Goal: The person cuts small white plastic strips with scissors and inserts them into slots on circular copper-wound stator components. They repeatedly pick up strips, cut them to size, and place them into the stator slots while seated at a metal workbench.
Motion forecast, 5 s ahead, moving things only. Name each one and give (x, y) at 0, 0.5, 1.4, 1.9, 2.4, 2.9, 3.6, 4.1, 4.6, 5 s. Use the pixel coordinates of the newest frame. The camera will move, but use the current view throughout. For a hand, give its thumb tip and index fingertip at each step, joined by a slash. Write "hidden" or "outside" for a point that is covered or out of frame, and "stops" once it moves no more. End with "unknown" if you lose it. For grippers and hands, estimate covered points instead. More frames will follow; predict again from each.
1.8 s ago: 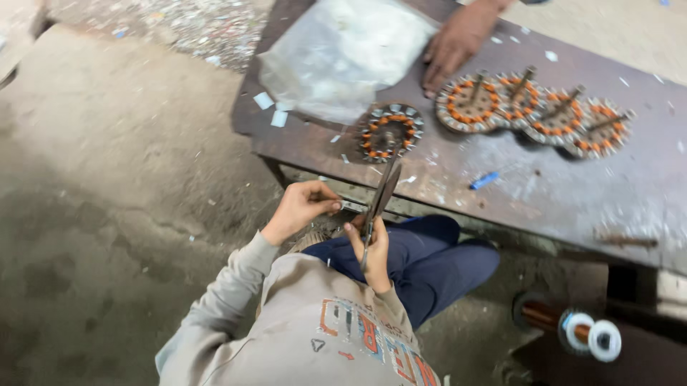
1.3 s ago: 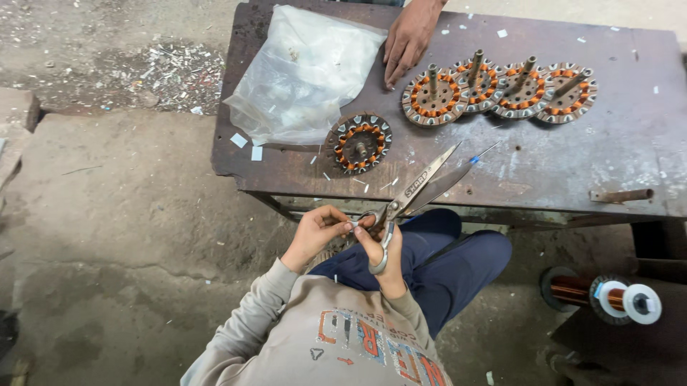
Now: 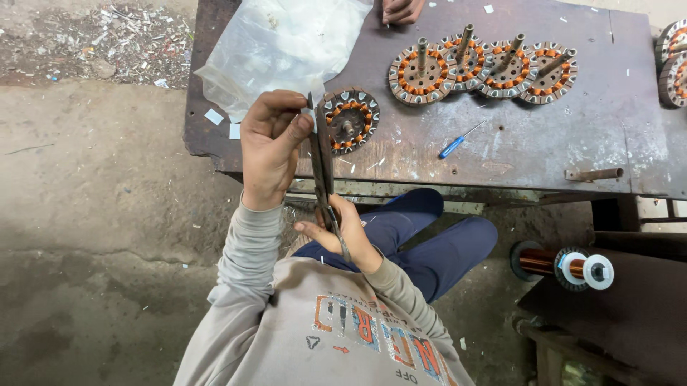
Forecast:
large metal scissors: (323, 180) (318, 187) (319, 189) (323, 191) (354, 244) (365, 275) stops
small white plastic strip: (309, 113) (308, 120) (294, 109) (313, 131) (292, 126) (370, 206) (379, 215) (354, 215) (313, 150) (320, 122)
left hand: (305, 120)/(295, 102) (304, 124)/(294, 108) (294, 119)/(282, 93) (307, 132)/(300, 122) (287, 123)/(281, 110) (364, 209)/(366, 201) (375, 217)/(375, 217) (351, 216)/(343, 216) (305, 156)/(301, 141) (323, 142)/(320, 121)
right hand: (296, 227)/(322, 222) (298, 226)/(307, 215) (302, 233)/(315, 226) (303, 224)/(322, 228) (345, 257)/(365, 256) (381, 247)/(386, 237) (385, 218)/(384, 213) (356, 208)/(357, 206) (315, 154)/(318, 146) (319, 125)/(319, 115)

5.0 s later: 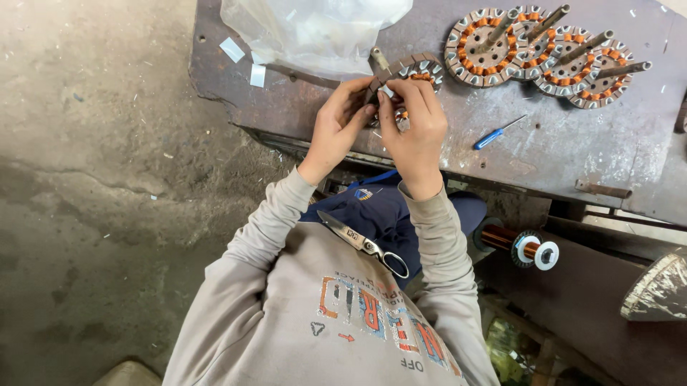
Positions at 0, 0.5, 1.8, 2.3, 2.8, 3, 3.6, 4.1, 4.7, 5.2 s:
copper-wound stator with shaft: (404, 88) (406, 90) (417, 86) (406, 95) (420, 97) (431, 99) (440, 126) (441, 140) (449, 120) (415, 132)
small white plastic strip: (385, 92) (393, 86) hidden (384, 81) (398, 82) (417, 95) (423, 132) hidden hidden hidden
left hand: (370, 109)/(371, 82) (378, 104)/(382, 76) (372, 100)/(373, 72) (383, 91)/(373, 75) (396, 91)/(385, 71) (411, 107)/(404, 83) (417, 135)/(420, 114) (413, 162)/(434, 146) (433, 130)/(443, 111) (434, 105)/(434, 87)
right hand: (382, 95)/(388, 84) (398, 85)/(397, 78) (391, 98)/(393, 78) (391, 87)/(384, 57) (407, 89)/(401, 60) (432, 105)/(428, 74) (433, 134)/(436, 112) (431, 152)/(441, 142) (444, 124)/(451, 107) (469, 118)/(480, 113)

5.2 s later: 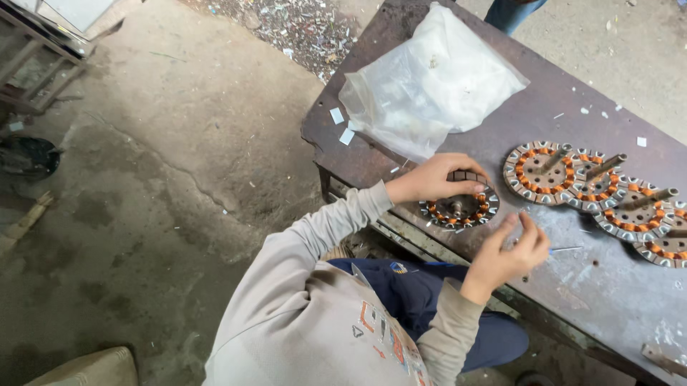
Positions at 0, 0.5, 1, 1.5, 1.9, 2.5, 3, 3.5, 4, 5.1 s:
large metal scissors: (363, 280) (363, 280) (363, 280) (363, 280) (363, 280) (391, 307) (406, 312) (379, 252) (368, 206) (391, 196)
copper-wound stator with shaft: (458, 199) (450, 194) (466, 185) (469, 194) (488, 173) stops
small blue-handled screwdriver: (551, 250) (545, 242) (528, 269) (434, 211) (447, 189) stops
small white plastic strip: (347, 136) (347, 136) (347, 136) (347, 136) (339, 135) (343, 132) (340, 135) (349, 153) (372, 180) (373, 185)
left hand: (482, 188)/(485, 176) (455, 187)/(453, 162) (483, 180)/(482, 153) (477, 190)/(487, 143) (340, 127)/(335, 117) (350, 133)/(353, 124) (346, 138)/(347, 127) (352, 159)/(354, 148) (368, 181)/(370, 171) (374, 187)/(375, 179)
right hand: (513, 211)/(525, 211) (527, 259)/(537, 257) (525, 279)/(529, 280) (432, 214)/(444, 218) (398, 284)/(404, 283) (392, 326)/(394, 323) (413, 319)/(421, 312) (367, 259)/(376, 261) (350, 237)/(363, 229) (356, 230)/(369, 227)

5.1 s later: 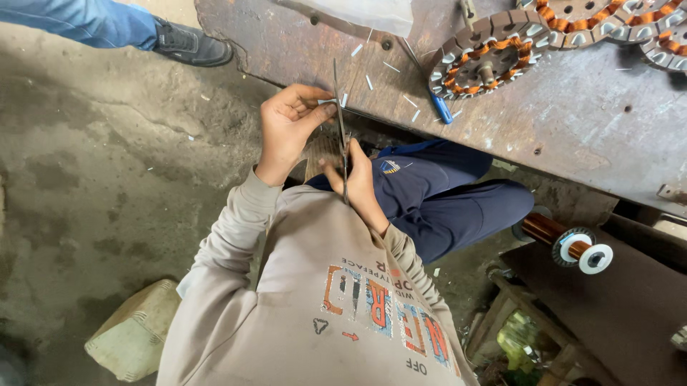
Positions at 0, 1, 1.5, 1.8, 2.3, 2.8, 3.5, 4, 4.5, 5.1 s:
large metal scissors: (343, 148) (346, 145) (317, 197) (321, 184) (300, 142) (291, 149) (295, 153) (291, 145) (280, 143) (289, 159)
small white plastic strip: (330, 102) (301, 121) (273, 134) (236, 127) (218, 78) (227, 48) (241, 72) (217, 60) (197, 38) (220, 49)
left hand: (328, 110)/(327, 97) (300, 124)/(300, 113) (273, 135)/(263, 128) (248, 136)/(231, 114) (232, 82)/(224, 66) (236, 56)/(225, 35) (240, 76)/(231, 59) (222, 66)/(206, 45) (212, 50)/(195, 11) (223, 54)/(213, 32)
right hand: (323, 164)/(339, 156) (328, 156)/(342, 161) (307, 201)/(332, 198) (313, 194)/(336, 192) (301, 168)/(304, 162) (298, 177)/(299, 173) (287, 177)/(306, 178) (282, 169)/(301, 170) (278, 172)/(287, 165) (282, 180)/(296, 175)

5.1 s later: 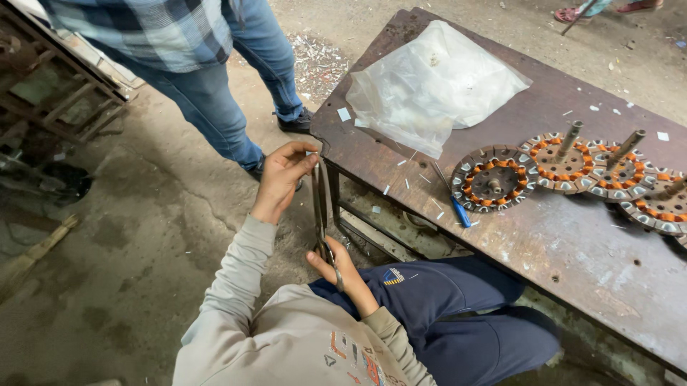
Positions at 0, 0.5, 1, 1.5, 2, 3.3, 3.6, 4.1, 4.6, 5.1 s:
large metal scissors: (322, 231) (331, 234) (330, 237) (372, 359) (365, 339) stops
copper-wound stator with shaft: (494, 179) (494, 179) (494, 179) (494, 179) (494, 179) (494, 179) (494, 179) (504, 182) (514, 193) (513, 199)
small white plastic strip: (313, 155) (329, 168) (332, 171) (361, 209) (405, 269) (404, 268) (436, 235) (501, 198) (499, 208) (497, 219)
left hand: (314, 158)/(314, 148) (326, 174)/(326, 163) (329, 171)/(328, 159) (354, 211)/(357, 204) (398, 268)/(404, 263) (397, 267)/(389, 260) (426, 232)/(429, 228) (484, 200)/(497, 186) (485, 211)/(504, 198) (487, 228)/(497, 201)
right hand: (307, 253)/(317, 256) (313, 253)/(323, 261) (313, 249)/(319, 255) (387, 385)/(395, 376) (408, 276)/(410, 273) (402, 272)/(410, 263) (439, 240)/(449, 232) (503, 199)/(508, 199) (504, 218)/(517, 224) (500, 225)/(527, 211)

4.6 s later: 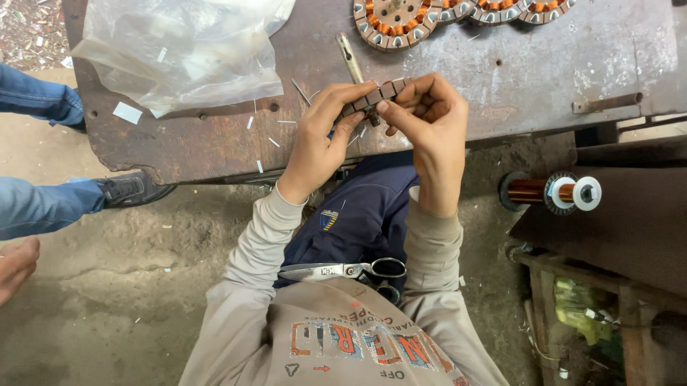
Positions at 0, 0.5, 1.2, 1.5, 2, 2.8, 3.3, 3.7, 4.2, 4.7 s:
copper-wound stator with shaft: (374, 100) (373, 111) (375, 114) (365, 110) (366, 113) (384, 128) (374, 145) (365, 138) (364, 140) (345, 95)
small white plastic strip: (370, 99) (377, 114) (368, 128) (365, 127) (366, 127) hidden hidden (372, 142) hidden hidden
left hand: (359, 113)/(368, 85) (374, 131)/(362, 94) (361, 130)/(353, 104) (356, 126)/(349, 101) (359, 126)/(356, 102) (379, 143)/(373, 113) (376, 158)/(370, 137) (367, 160)/(362, 138) (361, 150)/(354, 128) (299, 118)/(284, 87)
right hand: (383, 103)/(400, 99) (385, 119)/(401, 80) (379, 134)/(404, 116) (372, 125)/(376, 126) (370, 127)/(376, 127) (388, 135)/(401, 130) (391, 147)/(393, 131) (389, 148)/(385, 137) (377, 138)/(375, 124) (348, 91)/(343, 63)

